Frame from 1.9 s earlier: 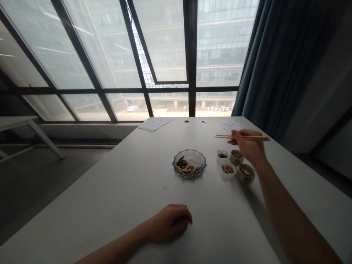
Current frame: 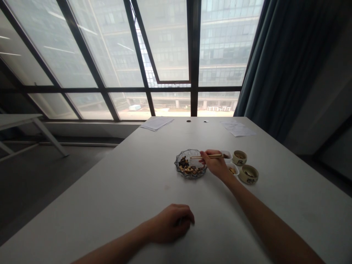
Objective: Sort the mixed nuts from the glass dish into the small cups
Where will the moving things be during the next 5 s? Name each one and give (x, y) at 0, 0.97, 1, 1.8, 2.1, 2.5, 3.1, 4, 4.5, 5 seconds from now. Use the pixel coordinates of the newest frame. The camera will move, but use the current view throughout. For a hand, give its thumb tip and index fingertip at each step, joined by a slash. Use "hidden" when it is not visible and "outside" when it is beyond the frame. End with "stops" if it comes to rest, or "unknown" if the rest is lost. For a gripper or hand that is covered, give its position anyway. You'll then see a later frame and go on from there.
pair of wooden chopsticks: (206, 156) (249, 144) (249, 143) (202, 158) (201, 159) (202, 159) (201, 159) (201, 159) (209, 152) (298, 143)
small dark seed: hidden hidden hidden hidden hidden hidden hidden hidden (190, 150) (249, 157)
right hand: (200, 150)/(202, 159) (233, 138)/(236, 146) (232, 137)/(234, 146) (196, 154)/(197, 161) (195, 155)/(196, 162) (195, 155)/(197, 162) (194, 155)/(196, 161) (195, 154)/(195, 161) (202, 144)/(202, 153) (271, 136)/(275, 141)

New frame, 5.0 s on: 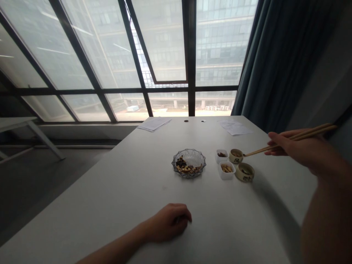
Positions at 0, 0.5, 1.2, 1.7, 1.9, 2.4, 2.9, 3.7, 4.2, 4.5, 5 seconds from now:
pair of wooden chopsticks: (290, 140) (254, 149) (206, 152) (198, 156) (198, 157) (198, 157) (198, 157) (200, 158) (238, 146) (302, 169) (300, 188)
small dark seed: hidden hidden hidden hidden hidden hidden hidden (186, 159) (207, 144) (246, 152) hidden
right hand: (265, 134)/(269, 139) (239, 147)/(245, 150) (199, 147)/(200, 154) (192, 150)/(193, 157) (191, 151)/(192, 159) (190, 152)/(192, 159) (191, 153)/(192, 160) (193, 152)/(194, 160) (225, 140)/(225, 146) (281, 157)/(279, 159) (288, 177)/(285, 179)

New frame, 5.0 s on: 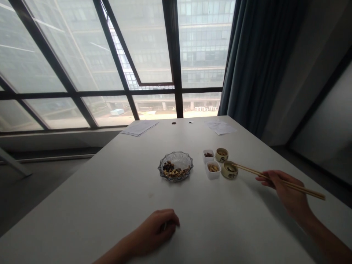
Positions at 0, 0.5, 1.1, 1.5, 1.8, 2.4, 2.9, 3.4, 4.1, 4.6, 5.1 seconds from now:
pair of wooden chopsticks: (276, 180) (273, 178) (270, 178) (236, 167) (203, 155) (190, 163) (228, 142) (230, 144) (219, 148) (196, 160) (194, 161)
dark red dried fruit: hidden hidden hidden hidden hidden hidden (198, 145) (207, 149) hidden hidden hidden
left hand: (172, 229)/(178, 230) (171, 230)/(179, 231) (171, 230)/(179, 230) (172, 231)/(177, 233) (159, 210)/(163, 216) (154, 196)/(154, 197) stops
right hand: (266, 171)/(264, 173) (267, 171)/(261, 171) (269, 170)/(265, 172) (233, 160)/(230, 166) (199, 148)/(198, 156) (185, 156)/(187, 166) (223, 131)/(221, 142) (225, 133)/(226, 142) (213, 139)/(212, 147) (188, 152)/(192, 164) (189, 156)/(190, 163)

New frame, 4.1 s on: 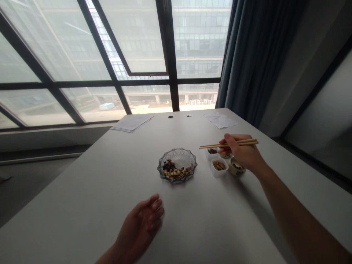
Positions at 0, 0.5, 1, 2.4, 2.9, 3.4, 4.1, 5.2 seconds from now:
pair of wooden chopsticks: (229, 144) (203, 158) (200, 160) (237, 139) (214, 154) (203, 161) (219, 148) (209, 157)
right hand: (222, 134)/(219, 143) (193, 150)/(198, 163) (194, 154)/(194, 162) (229, 131)/(228, 138) (206, 147)/(206, 156) (197, 155)/(198, 165) (211, 139)/(210, 148) (202, 154)/(202, 163)

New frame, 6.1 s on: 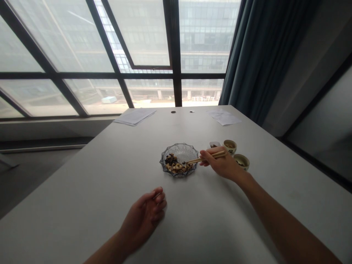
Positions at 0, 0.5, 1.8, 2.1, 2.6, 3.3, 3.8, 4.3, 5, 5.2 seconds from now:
pair of wooden chopsticks: (206, 158) (226, 142) (231, 139) (246, 136) (231, 143) (202, 159) (210, 154) (285, 135) (221, 156) (216, 159)
small dark seed: hidden hidden hidden hidden hidden hidden (185, 158) (209, 160) (207, 162) (206, 162)
right hand: (199, 152)/(200, 162) (221, 130)/(219, 142) (225, 128)/(223, 138) (239, 125)/(238, 134) (223, 134)/(220, 142) (196, 154)/(197, 163) (204, 144)/(203, 153) (264, 120)/(260, 131) (210, 151)/(220, 165) (205, 157)/(217, 168)

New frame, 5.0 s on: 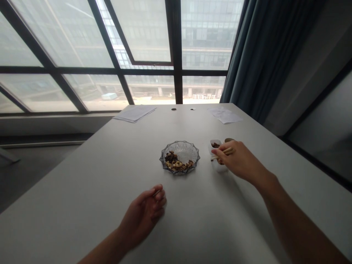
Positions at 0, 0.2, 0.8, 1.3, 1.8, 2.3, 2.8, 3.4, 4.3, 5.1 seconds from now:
pair of wooden chopsticks: (222, 154) (217, 157) (218, 155) (219, 153) (267, 140) (269, 143) (217, 152) (206, 157) (243, 136) (205, 157)
right hand: (211, 149)/(221, 164) (205, 155)/(217, 167) (207, 150)/(212, 162) (210, 144)/(214, 155) (249, 129)/(251, 140) (253, 134)/(257, 142) (208, 145)/(208, 157) (200, 148)/(205, 164) (234, 127)/(234, 136) (198, 151)/(200, 162)

